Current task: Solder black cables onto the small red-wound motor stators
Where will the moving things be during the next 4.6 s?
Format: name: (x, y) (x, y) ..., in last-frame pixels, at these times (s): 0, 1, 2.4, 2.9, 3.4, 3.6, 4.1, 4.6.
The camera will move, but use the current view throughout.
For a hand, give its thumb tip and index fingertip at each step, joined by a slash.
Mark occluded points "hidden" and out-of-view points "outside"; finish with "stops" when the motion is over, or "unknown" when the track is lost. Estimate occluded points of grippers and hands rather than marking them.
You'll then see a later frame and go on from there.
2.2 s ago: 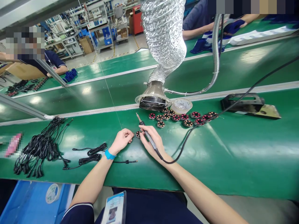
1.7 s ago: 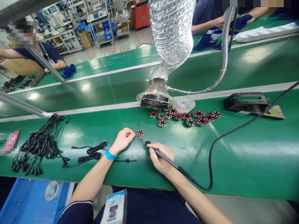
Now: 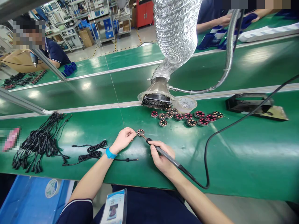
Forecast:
soldering iron with grey handle: (162, 152) (144, 134) (144, 134) (146, 133) (142, 133) (143, 133) (146, 133) (149, 134)
small red-wound motor stator: (140, 133) (139, 133) (140, 133) (141, 132) (138, 137) (139, 136) (131, 120) (131, 119)
bundled black cable: (97, 147) (96, 147) (97, 149) (99, 151) (104, 155) (109, 152) hidden hidden
left hand: (137, 133)/(135, 138) (136, 132)/(134, 136) (136, 131)/(135, 134) (138, 132)/(136, 134) (140, 135)/(137, 138) (140, 132)/(138, 132) (127, 121)/(127, 121) (127, 120)/(128, 120)
right hand: (152, 145)/(148, 144) (140, 135)/(135, 127) (140, 135)/(136, 126) (140, 135)/(137, 126) (139, 136)/(134, 128) (141, 136)/(136, 127) (142, 133)/(139, 125) (146, 133)/(143, 126)

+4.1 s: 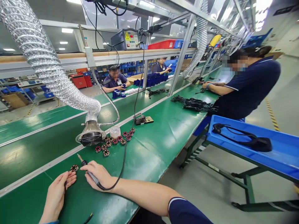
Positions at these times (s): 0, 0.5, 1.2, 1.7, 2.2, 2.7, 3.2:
soldering iron with grey handle: (90, 174) (94, 172) (122, 145) (114, 153) (106, 161) (98, 172) (94, 172)
left hand: (71, 172)/(71, 171) (71, 171)/(72, 171) (73, 167)/(74, 173) (37, 199)/(43, 204) outside (86, 181)/(90, 184) (92, 176)/(92, 171)
right hand: (87, 176)/(81, 169) (90, 173)/(85, 167) (116, 145)/(114, 141) unknown

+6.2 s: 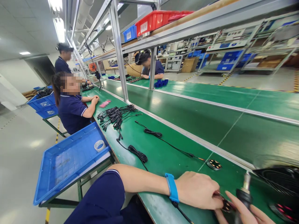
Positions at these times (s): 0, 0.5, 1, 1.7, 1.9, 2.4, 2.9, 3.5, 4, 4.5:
soldering iron with grey handle: hidden (244, 216) (254, 223) (253, 220) (254, 220) (251, 217) (251, 214) (255, 219) stops
small red-wound motor stator: (226, 205) (224, 199) (230, 202) (230, 203) (230, 203) (228, 201) (231, 202) (236, 203) stops
left hand: (224, 203)/(212, 198) (216, 186)/(217, 193) (225, 186)/(232, 195) (222, 193)/(218, 188) (224, 194)/(219, 187) (224, 183)/(218, 180) (229, 192)/(220, 194) (234, 197)/(215, 192) (234, 194)/(214, 187) (212, 196)/(211, 197)

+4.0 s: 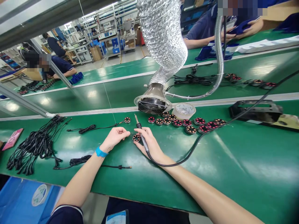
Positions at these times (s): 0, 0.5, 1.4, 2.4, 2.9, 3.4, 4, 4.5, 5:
bundled black cable: (80, 160) (80, 160) (80, 160) (80, 160) (81, 160) (89, 155) (91, 155) (90, 155) (89, 156)
left hand: (133, 134)/(128, 138) (130, 143)/(131, 144) (135, 136)/(133, 139) (123, 135)/(124, 141) (127, 153)/(124, 155) (135, 139)/(135, 135) (132, 137)/(133, 138) (134, 143)/(132, 146) (134, 140)/(133, 143)
right hand: (137, 141)/(134, 130) (137, 141)/(134, 130) (137, 141)/(134, 130) (137, 141)/(135, 131) (136, 141)/(135, 130) (137, 135)/(136, 125) (135, 136)/(134, 128) (131, 142)/(128, 134) (135, 136)/(133, 129)

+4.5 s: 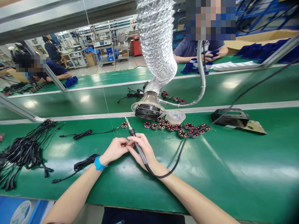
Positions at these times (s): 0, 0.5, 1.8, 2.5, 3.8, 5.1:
soldering iron with grey handle: (138, 146) (140, 142) (154, 144) (155, 142) (152, 141) (137, 142)
left hand: (133, 147)/(131, 151) (132, 144)/(131, 148) (127, 141)/(127, 143) stops
right hand: (130, 146)/(128, 139) (134, 141)/(132, 133) (141, 138)/(138, 142) (143, 137)/(139, 141) (141, 136)/(137, 137) (132, 141)/(128, 134)

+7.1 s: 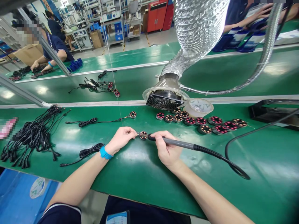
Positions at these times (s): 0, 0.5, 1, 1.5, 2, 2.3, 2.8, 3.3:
soldering iron with grey handle: (174, 142) (176, 140) (177, 140) (152, 137) (149, 138) (149, 139) (147, 140) (151, 137)
right hand: (157, 134)/(151, 138) (158, 133)/(153, 136) (159, 132)/(153, 135) (144, 134)/(140, 126) (143, 136)/(138, 127) (143, 137)/(138, 128) (142, 139)/(135, 130) (144, 136)/(141, 126)

